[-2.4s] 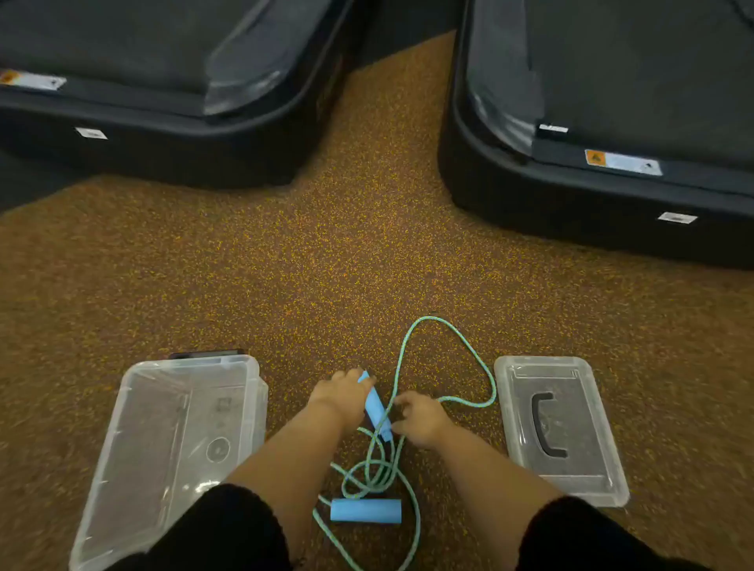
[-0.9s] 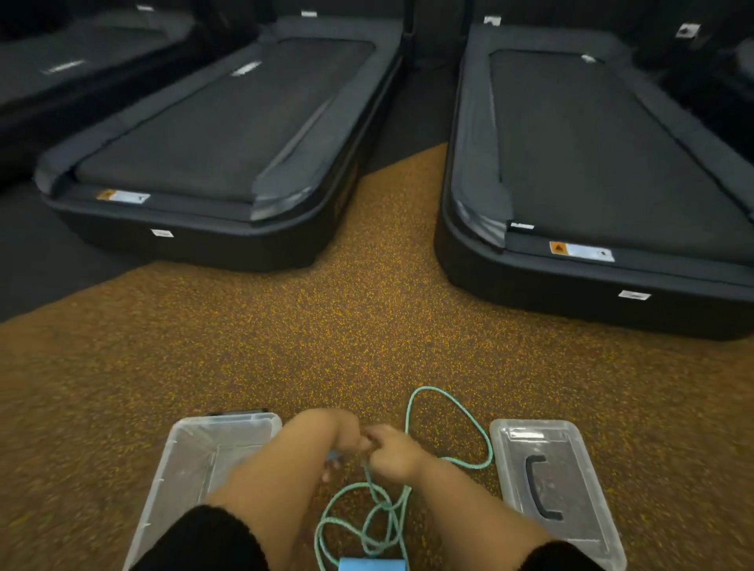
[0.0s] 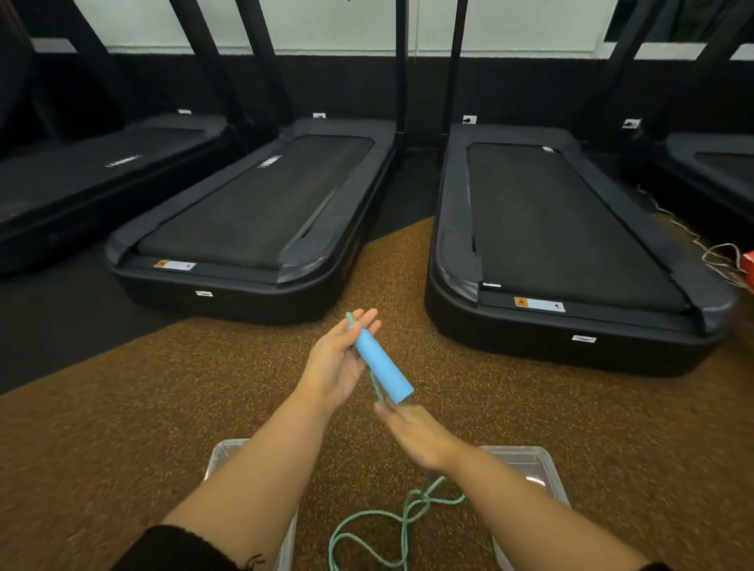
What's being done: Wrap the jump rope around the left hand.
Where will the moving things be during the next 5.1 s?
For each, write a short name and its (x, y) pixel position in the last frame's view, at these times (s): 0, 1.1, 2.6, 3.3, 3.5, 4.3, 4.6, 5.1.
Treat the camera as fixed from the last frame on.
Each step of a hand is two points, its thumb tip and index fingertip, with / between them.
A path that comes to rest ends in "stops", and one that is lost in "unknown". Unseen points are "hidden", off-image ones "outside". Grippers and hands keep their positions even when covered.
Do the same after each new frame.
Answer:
green jump rope with blue handles: (382, 371) (389, 408) (392, 381) (432, 396) (438, 379) (402, 345) (413, 374) (427, 410)
left hand: (362, 328)/(367, 313) (414, 344)/(431, 359) (402, 339)/(417, 332) (436, 343)/(460, 338) (431, 325)/(453, 310) (374, 285)/(395, 286) (392, 303)/(418, 316) (425, 316)/(477, 372)
right hand: (374, 406)/(380, 428) (402, 325)/(420, 352) (416, 346)/(428, 372) (429, 329)/(435, 355) (424, 356)/(426, 371) (411, 383)/(438, 410) (419, 342)/(445, 369) (412, 316)/(448, 346)

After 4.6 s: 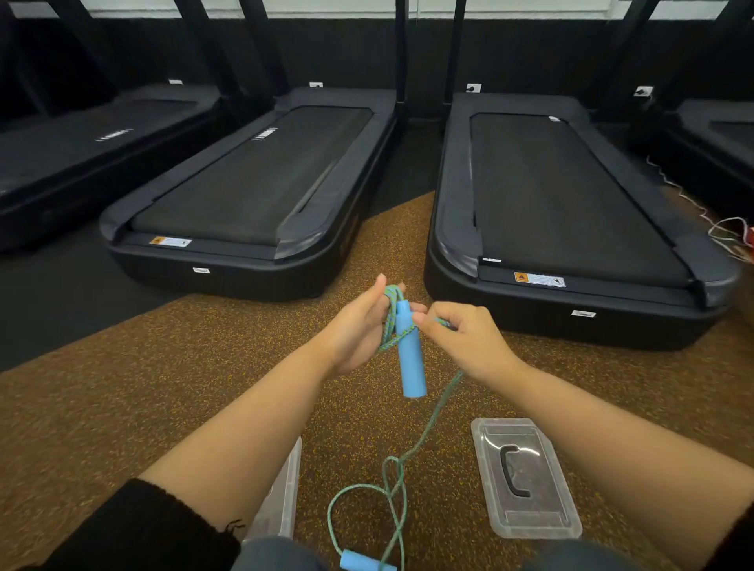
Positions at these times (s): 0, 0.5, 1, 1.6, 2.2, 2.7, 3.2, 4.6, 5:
green jump rope with blue handles: (408, 347) (420, 382) (428, 335) (378, 308) (414, 373) (412, 368) (415, 341) (391, 370) (385, 379)
left hand: (386, 275)/(413, 289) (419, 288)/(472, 344) (392, 254)/(448, 276) (341, 249)/(377, 252) (418, 296)/(453, 336) (413, 277)/(451, 326) (381, 256)/(440, 281) (427, 312)/(438, 336) (427, 329)/(429, 354)
right hand: (414, 315)/(440, 342) (406, 289)/(443, 319) (416, 345)/(422, 355) (396, 355)/(430, 393) (411, 284)/(433, 322) (398, 284)/(418, 315) (406, 329)/(407, 337) (396, 273)/(430, 312) (397, 262)/(436, 292)

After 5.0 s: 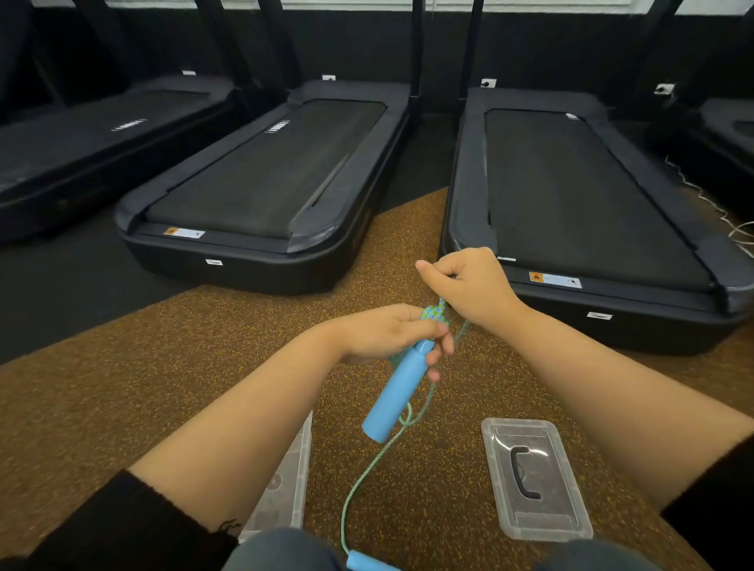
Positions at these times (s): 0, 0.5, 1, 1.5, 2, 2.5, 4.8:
green jump rope with blue handles: (406, 377) (426, 310) (400, 292) (402, 358) (426, 377) (433, 307) (413, 295)
left hand: (450, 328)/(453, 353) (403, 230)/(447, 245) (316, 231)/(394, 241) (396, 275)/(433, 336) (428, 268)/(481, 361) (349, 200)/(462, 247) (318, 217)/(423, 247)
right hand: (419, 258)/(460, 291) (412, 311)/(422, 331) (410, 342)/(444, 380) (416, 313)/(432, 345) (415, 279)/(439, 313) (415, 313)/(426, 321) (394, 337)/(409, 355)

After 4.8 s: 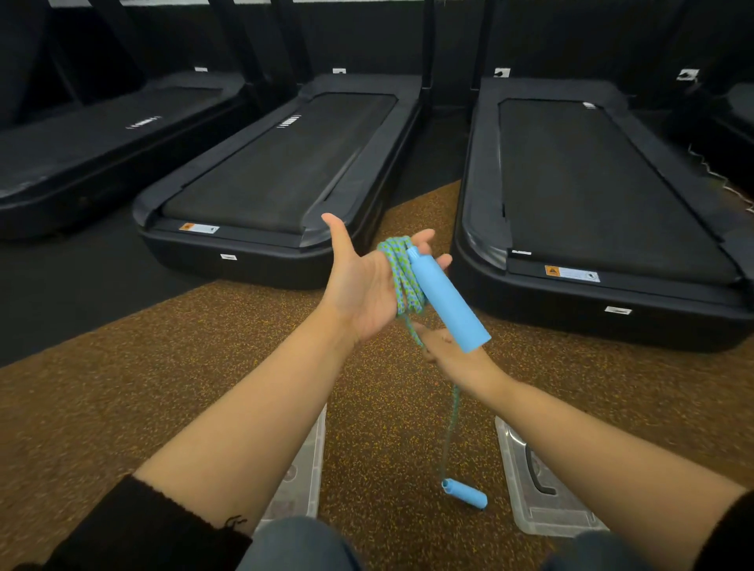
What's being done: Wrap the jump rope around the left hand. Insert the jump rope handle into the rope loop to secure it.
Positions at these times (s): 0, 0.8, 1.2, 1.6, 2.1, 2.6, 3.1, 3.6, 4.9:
green jump rope with blue handles: (430, 288) (412, 337) (434, 378) (426, 339) (423, 291) (421, 338) (431, 373) (417, 342) (397, 305)
left hand: (335, 210)/(441, 239) (399, 249)/(446, 310) (431, 256)/(482, 367) (362, 223)/(483, 292) (342, 213)/(442, 244) (372, 245)/(427, 289) (414, 264)/(477, 361) (408, 262)/(469, 305) (403, 291)/(391, 258)
right hand: (410, 331)/(426, 348) (443, 296)/(462, 345) (443, 266)/(476, 306) (458, 281)/(437, 328) (426, 382)/(400, 374) (446, 365)/(420, 371) (452, 306)/(457, 316) (426, 317)/(421, 330) (411, 347)/(427, 340)

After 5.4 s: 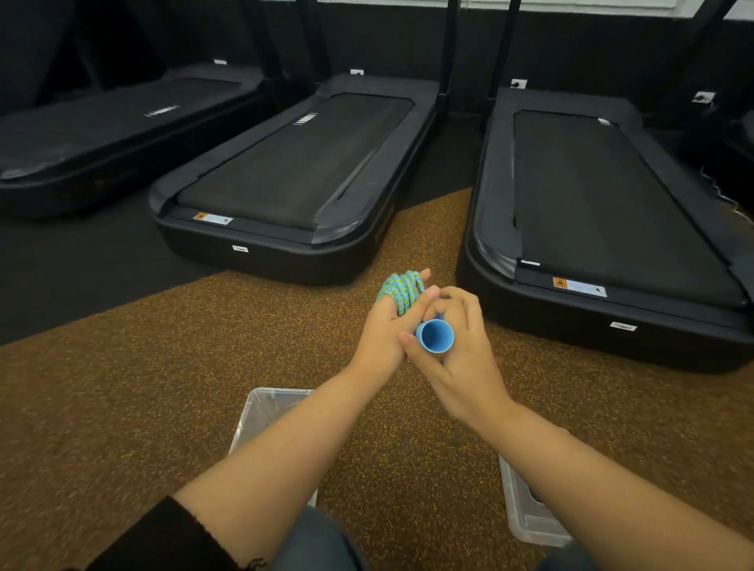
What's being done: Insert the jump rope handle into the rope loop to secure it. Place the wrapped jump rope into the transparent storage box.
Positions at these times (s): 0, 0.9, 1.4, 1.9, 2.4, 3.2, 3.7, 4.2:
green jump rope with blue handles: (418, 312) (440, 350) (461, 360) (454, 359) (440, 364) (346, 374) (305, 411) (287, 444)
left hand: (434, 294)/(432, 272) (419, 321)/(445, 323) (450, 317)/(438, 325) (427, 303)/(440, 316) (467, 345)/(465, 344) (371, 355)/(364, 361) (327, 397)/(320, 402) (310, 433)/(293, 442)
right hand: (401, 332)/(423, 326) (402, 361)/(425, 322) (441, 358)/(436, 313) (435, 364)/(428, 333) (419, 355)/(458, 299) (351, 389)/(360, 356) (407, 444)/(406, 432) (341, 451)/(346, 451)

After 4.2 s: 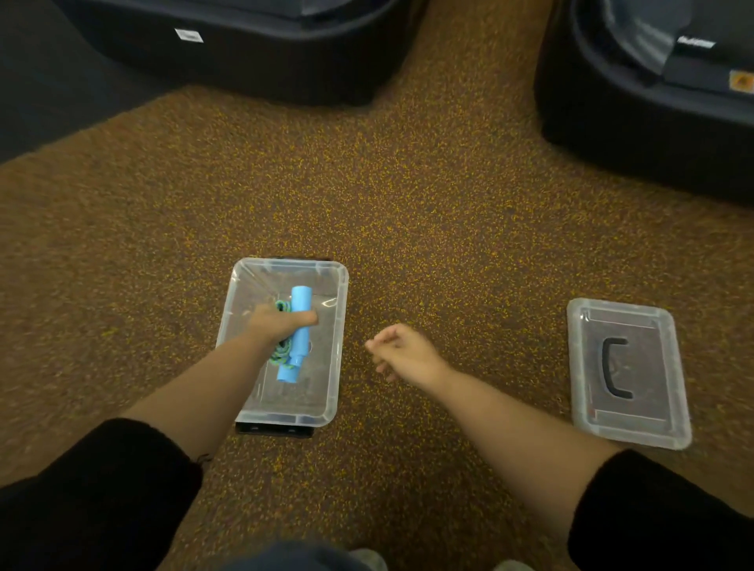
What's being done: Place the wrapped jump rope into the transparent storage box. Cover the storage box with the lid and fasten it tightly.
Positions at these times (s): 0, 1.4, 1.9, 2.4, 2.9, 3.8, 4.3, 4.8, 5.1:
green jump rope with blue handles: (292, 334) (440, 357) (435, 355) (446, 356) stops
transparent storage box with black latches: (285, 345) (431, 368) (426, 374) stops
transparent lid with black handle: (627, 372) (627, 372) (627, 372) (627, 372) (621, 367) (483, 366) (439, 371) (434, 370) (433, 373)
left hand: (323, 318)/(302, 327) (460, 350)/(418, 344) (449, 338)/(388, 344) (442, 328)/(410, 314) (447, 318)/(428, 312) (409, 314)/(375, 295) (386, 305)/(360, 267) (416, 277)/(381, 280) (418, 284)/(392, 287)
right hand: (367, 345)/(374, 343) (478, 381)/(470, 372) (489, 340)/(489, 368) (559, 390)/(602, 377) (568, 384)/(579, 379) (401, 387)/(419, 358) (366, 405)/(373, 379) (463, 409)/(510, 410) (454, 410)/(454, 418)

